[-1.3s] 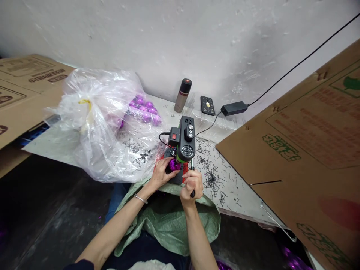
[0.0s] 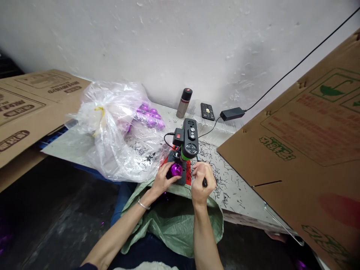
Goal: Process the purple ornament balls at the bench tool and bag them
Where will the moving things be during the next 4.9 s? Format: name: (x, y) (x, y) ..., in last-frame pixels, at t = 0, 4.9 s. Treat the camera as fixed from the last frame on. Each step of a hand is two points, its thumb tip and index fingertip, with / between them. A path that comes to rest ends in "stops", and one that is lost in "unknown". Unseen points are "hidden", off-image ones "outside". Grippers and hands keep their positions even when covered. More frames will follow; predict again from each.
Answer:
clear plastic bag with yellow tie: (117, 130) (113, 143)
black drill press lever: (204, 181) (203, 173)
right hand: (200, 166)/(193, 175) (122, 145)/(121, 139)

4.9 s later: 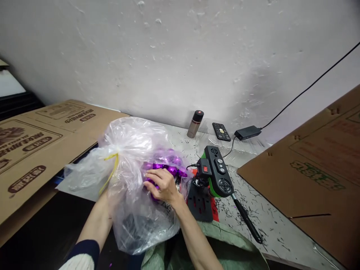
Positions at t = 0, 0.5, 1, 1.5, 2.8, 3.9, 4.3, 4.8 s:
clear plastic bag with yellow tie: (135, 180) (139, 179) (130, 181) (140, 172) (143, 161) (145, 165) stops
purple ornament ball: hidden hidden hidden hidden (162, 195) (169, 209) (198, 224) (195, 197)
right hand: (144, 180)/(141, 172) (135, 148)/(139, 135) (139, 150)/(143, 141) (143, 153)/(146, 144) (160, 226)/(156, 214) (190, 256)/(186, 239) (204, 243)/(205, 225) (210, 249)/(205, 235)

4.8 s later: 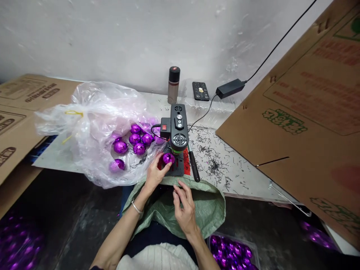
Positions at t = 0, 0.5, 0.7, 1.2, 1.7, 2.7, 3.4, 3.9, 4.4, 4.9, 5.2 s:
black drill press lever: (194, 166) (194, 166) (194, 166) (190, 178) (191, 178) (194, 176) (198, 171) (197, 174) (197, 175) stops
purple ornament ball: (168, 159) (174, 158) (174, 159) (175, 159) (175, 158) (167, 208) hidden hidden hidden hidden hidden
purple ornament ball: (139, 149) (139, 149) (139, 149) (139, 149) (139, 149) (139, 149) (154, 157) (171, 157) (174, 160) (172, 159) (166, 156)
left hand: (170, 162)/(165, 153) (177, 163)/(172, 152) (178, 164)/(172, 152) (179, 164)/(173, 152) (179, 164)/(174, 153) (170, 202)/(163, 175) (150, 155)/(155, 152) (173, 161)/(167, 150) (176, 167)/(171, 155) (173, 165)/(168, 154) (165, 158)/(163, 151)
right hand: (176, 195)/(172, 186) (194, 188)/(192, 177) (189, 178)/(202, 164) (190, 169)/(182, 175) (189, 172)/(182, 176) (192, 161)/(183, 172) (193, 153)/(187, 169) (191, 157)/(184, 169) (192, 159)/(185, 170) stops

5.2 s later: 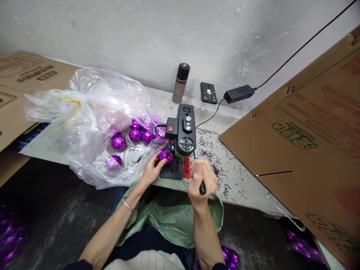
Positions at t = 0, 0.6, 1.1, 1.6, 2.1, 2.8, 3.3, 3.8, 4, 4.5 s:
black drill press lever: (202, 186) (200, 186) (195, 187) (192, 187) (192, 185) (198, 186) (196, 186) (206, 181) (205, 181) (203, 183)
purple ornament ball: (166, 157) (176, 161) (175, 160) (175, 160) (174, 161) (169, 197) hidden hidden hidden hidden
purple ornament ball: (119, 142) (119, 142) (119, 142) (119, 142) (119, 142) (119, 142) (128, 139) (167, 160) (171, 160) (173, 160)
left hand: (165, 158)/(163, 151) (177, 167)/(172, 155) (177, 167)/(170, 155) (177, 167)/(170, 156) (178, 167)/(172, 156) (153, 165)/(147, 149) (133, 139)/(125, 133) (172, 165)/(165, 154) (173, 165)/(169, 152) (177, 166)/(173, 152)
right hand: (196, 167)/(189, 179) (195, 168)/(186, 178) (192, 173)/(185, 180) (192, 176)/(183, 180) (189, 177)/(182, 179) (196, 170)/(186, 180) (195, 170)/(186, 182) (201, 159)/(193, 176) (200, 162)/(192, 178) (198, 165)/(189, 178)

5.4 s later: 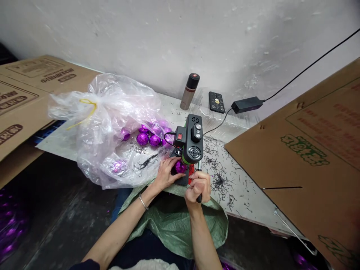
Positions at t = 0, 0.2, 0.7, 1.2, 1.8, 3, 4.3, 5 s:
black drill press lever: (199, 194) (199, 193) (193, 192) (208, 193) (202, 194) (209, 193) (198, 193) (213, 189)
purple ornament ball: (181, 167) (181, 167) (180, 167) (178, 179) (160, 222) hidden hidden hidden
purple ornament ball: (143, 139) (143, 139) (143, 139) (143, 139) (143, 136) (180, 165) (180, 167) (179, 171)
left hand: (184, 174)/(181, 159) (184, 174)/(181, 158) (183, 172)/(180, 158) (180, 187)/(180, 171) (147, 139)/(141, 130) (182, 169)/(178, 156) (183, 171)/(179, 158) (181, 175)/(178, 161)
right hand: (199, 183)/(188, 186) (199, 183)/(189, 187) (195, 184)/(186, 186) (207, 174)/(196, 185) (202, 177)/(192, 188) (206, 174)/(196, 184) (198, 183)/(188, 186) (209, 171)/(199, 184)

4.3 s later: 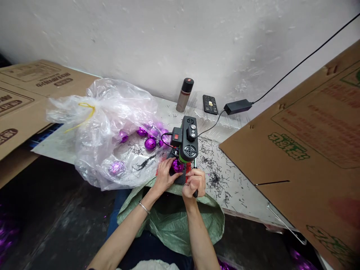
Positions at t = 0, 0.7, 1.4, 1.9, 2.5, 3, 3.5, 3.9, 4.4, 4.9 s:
black drill press lever: (195, 189) (208, 183) (198, 189) (207, 185) (204, 187) (196, 189) (195, 190) (192, 189) (200, 189) (199, 189)
purple ornament ball: (178, 166) (177, 170) (158, 222) hidden hidden hidden hidden hidden hidden hidden
purple ornament ball: (150, 143) (150, 143) (150, 143) (170, 166) (178, 167) (179, 166) (178, 166) (178, 166) (174, 181) (164, 201)
left hand: (181, 171)/(176, 159) (179, 175)/(175, 161) (155, 145)/(150, 137) (174, 170)/(167, 159) (180, 172)/(176, 159) (181, 173)/(176, 160) (181, 173)/(176, 160) (181, 172)/(176, 159) (171, 177)/(170, 165) (170, 143)/(166, 140)
right hand: (195, 180)/(186, 183) (204, 167)/(195, 180) (198, 175)/(188, 185) (203, 166)/(196, 180) (201, 170)/(193, 181) (196, 179)/(186, 183) (195, 181)/(186, 184) (193, 182)/(184, 184) (199, 173)/(189, 183) (198, 174)/(189, 183)

